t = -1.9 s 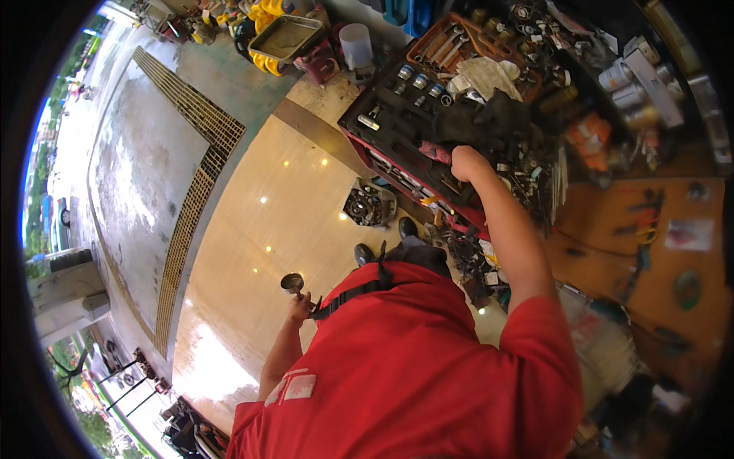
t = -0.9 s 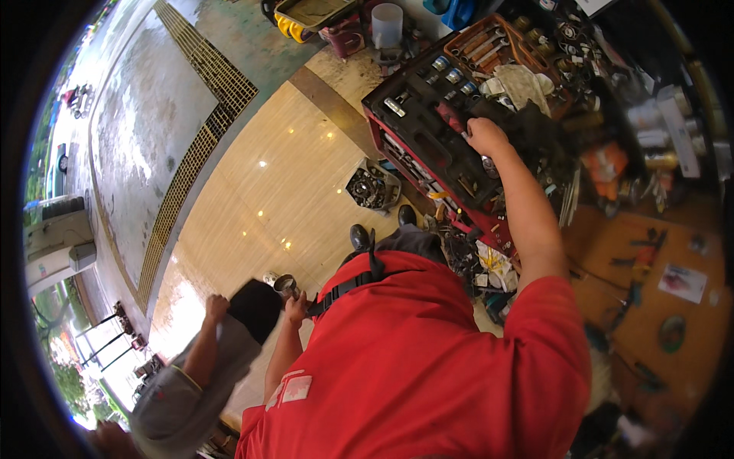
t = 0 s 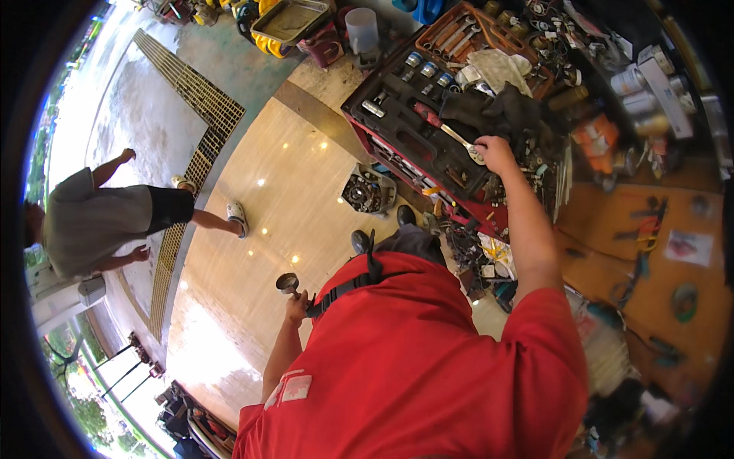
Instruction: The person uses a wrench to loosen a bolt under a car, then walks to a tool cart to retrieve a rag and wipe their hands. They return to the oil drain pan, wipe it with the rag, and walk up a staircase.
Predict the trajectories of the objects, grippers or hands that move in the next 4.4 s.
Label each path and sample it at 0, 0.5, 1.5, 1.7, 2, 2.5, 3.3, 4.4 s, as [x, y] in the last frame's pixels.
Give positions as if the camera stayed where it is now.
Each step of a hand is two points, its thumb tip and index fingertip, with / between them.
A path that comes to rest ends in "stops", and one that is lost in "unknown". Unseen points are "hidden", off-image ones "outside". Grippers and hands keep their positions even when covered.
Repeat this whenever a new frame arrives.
metal cup-shaped oil filter socket: [287, 282] [286, 270] [350, 224] [351, 236] [357, 226] [417, 143] hidden hidden
long chrome extension bar: [297, 297] [295, 286] [320, 262] [329, 277] [328, 293] [310, 348] [303, 264] [436, 148]
left hand: [305, 290]/[308, 300] [304, 280]/[304, 288] [344, 249]/[336, 251] [350, 262]/[344, 265] [340, 281]/[337, 284] [315, 345]/[315, 354] [322, 259]/[314, 261] [421, 120]/[429, 128]
right hand: [475, 148]/[479, 143] [478, 145]/[486, 146] [350, 225]/[350, 221] [349, 239]/[351, 238] [355, 229]/[359, 229] [403, 146]/[420, 149] [377, 191]/[389, 174] [487, 293]/[485, 296]

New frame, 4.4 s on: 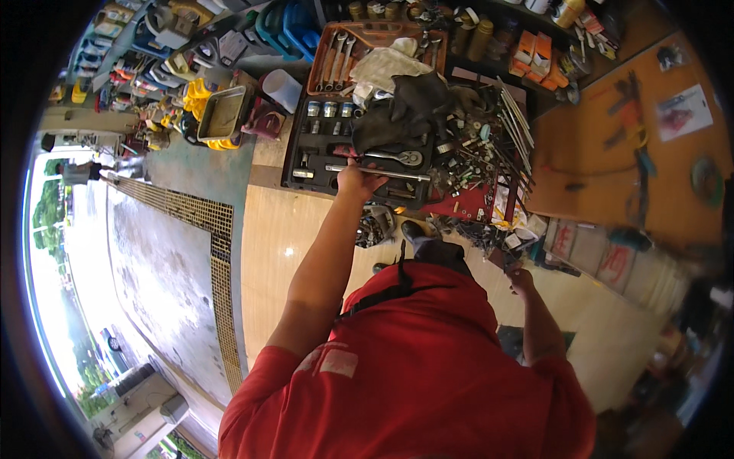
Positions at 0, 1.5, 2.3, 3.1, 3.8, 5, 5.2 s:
left hand: [349, 157]/[362, 158] [371, 331]/[374, 330] [369, 367]/[372, 364] [395, 381]/[400, 376] [438, 376]/[440, 368] [492, 438]/[490, 434] [489, 433]/[489, 427]
right hand: [507, 272]/[508, 275] [412, 178]/[395, 167] [409, 233]/[412, 226] [285, 305]/[286, 298] [310, 388]/[309, 382] outside outside/[413, 456]

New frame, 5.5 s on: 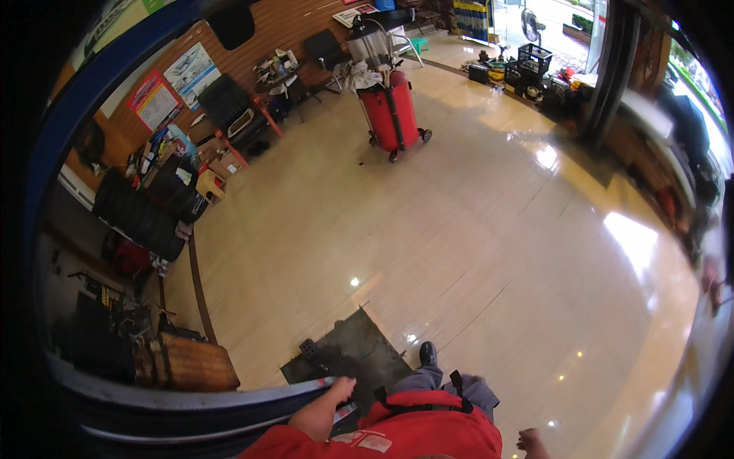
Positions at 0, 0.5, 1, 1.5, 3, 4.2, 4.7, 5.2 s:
left hand: [357, 380]/[356, 389] [399, 266]/[397, 269] [359, 271]/[361, 277] [342, 197]/[342, 203] [351, 74]/[351, 77] [359, 83]/[361, 82] [358, 70]/[364, 77] [353, 67]/[363, 71]
right hand: [520, 432]/[521, 433] [515, 324]/[516, 325] [506, 222]/[505, 222] [438, 153]/[440, 157] [363, 71]/[360, 76] [355, 74]/[359, 77] stops

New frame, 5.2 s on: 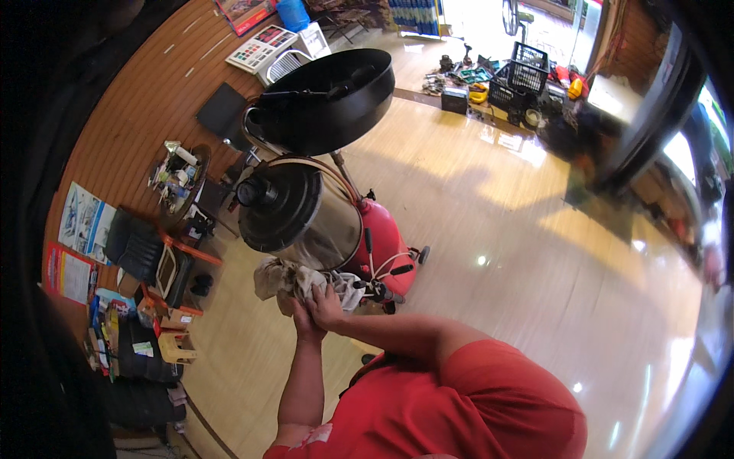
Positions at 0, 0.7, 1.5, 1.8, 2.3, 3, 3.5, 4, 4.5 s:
left hand: [292, 294]/[314, 280] [274, 308]/[278, 307] [265, 298]/[277, 288] [255, 296]/[267, 273] [287, 292]/[294, 283] [270, 297]/[293, 277] [292, 286]/[303, 278] [294, 284]/[305, 273] [272, 289]/[294, 270]
right hand: [309, 297]/[316, 284] [332, 293]/[335, 292] [270, 274]/[274, 260] [274, 291]/[277, 269] [281, 275]/[284, 277] [300, 308]/[295, 284] [300, 288]/[304, 282] [312, 301]/[303, 287] [301, 286]/[300, 278]

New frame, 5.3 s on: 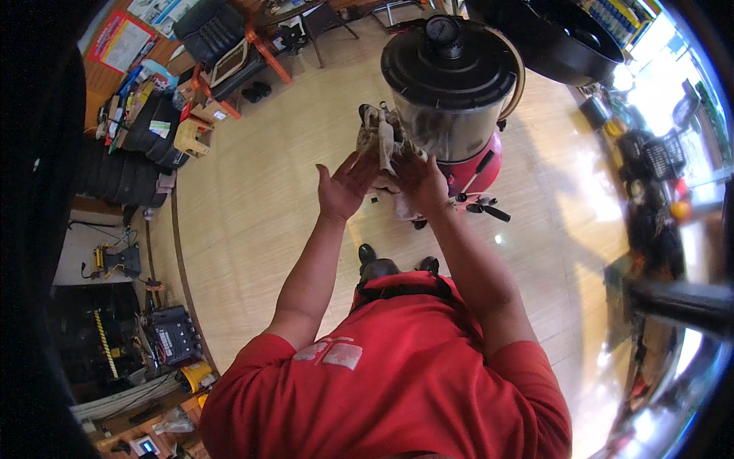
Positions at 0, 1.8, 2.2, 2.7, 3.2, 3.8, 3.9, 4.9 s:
dirty white rag: [390, 155] [394, 163] [412, 166] [402, 164] [398, 163] [407, 163] [404, 168] [406, 169]
left hand: [317, 163]/[359, 152] [380, 191]/[391, 183] [422, 210]/[411, 172] [391, 174]/[395, 167] [398, 170]/[400, 165] [375, 162]/[386, 161] [371, 168]/[376, 164] [380, 176]/[388, 170]
right hand: [433, 153]/[402, 148] [396, 183]/[399, 177] [382, 184]/[395, 158] [388, 208]/[388, 190] [391, 208]/[391, 194] [361, 222]/[389, 175] [363, 214]/[384, 174] [384, 201]/[400, 184]

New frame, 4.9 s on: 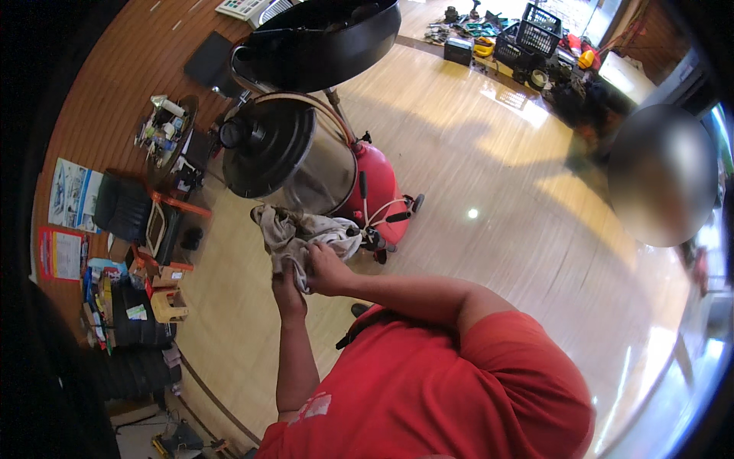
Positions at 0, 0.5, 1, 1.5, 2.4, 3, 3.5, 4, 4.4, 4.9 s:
left hand: [284, 261]/[291, 250] [298, 265]/[299, 250] [313, 283]/[308, 266] [288, 273]/[273, 261] [302, 262]/[302, 256] [296, 260]/[310, 246] [274, 260]/[294, 243] [264, 258]/[289, 238] [293, 251]/[310, 241] [274, 249]/[291, 235]
right hand: [306, 275]/[309, 253] [286, 250]/[292, 248] [286, 274]/[293, 259] [288, 254]/[290, 262] [286, 268]/[289, 259] [295, 253]/[292, 251] [298, 283]/[288, 270] [299, 308]/[288, 270] [302, 266]/[303, 259] [308, 283]/[288, 266]

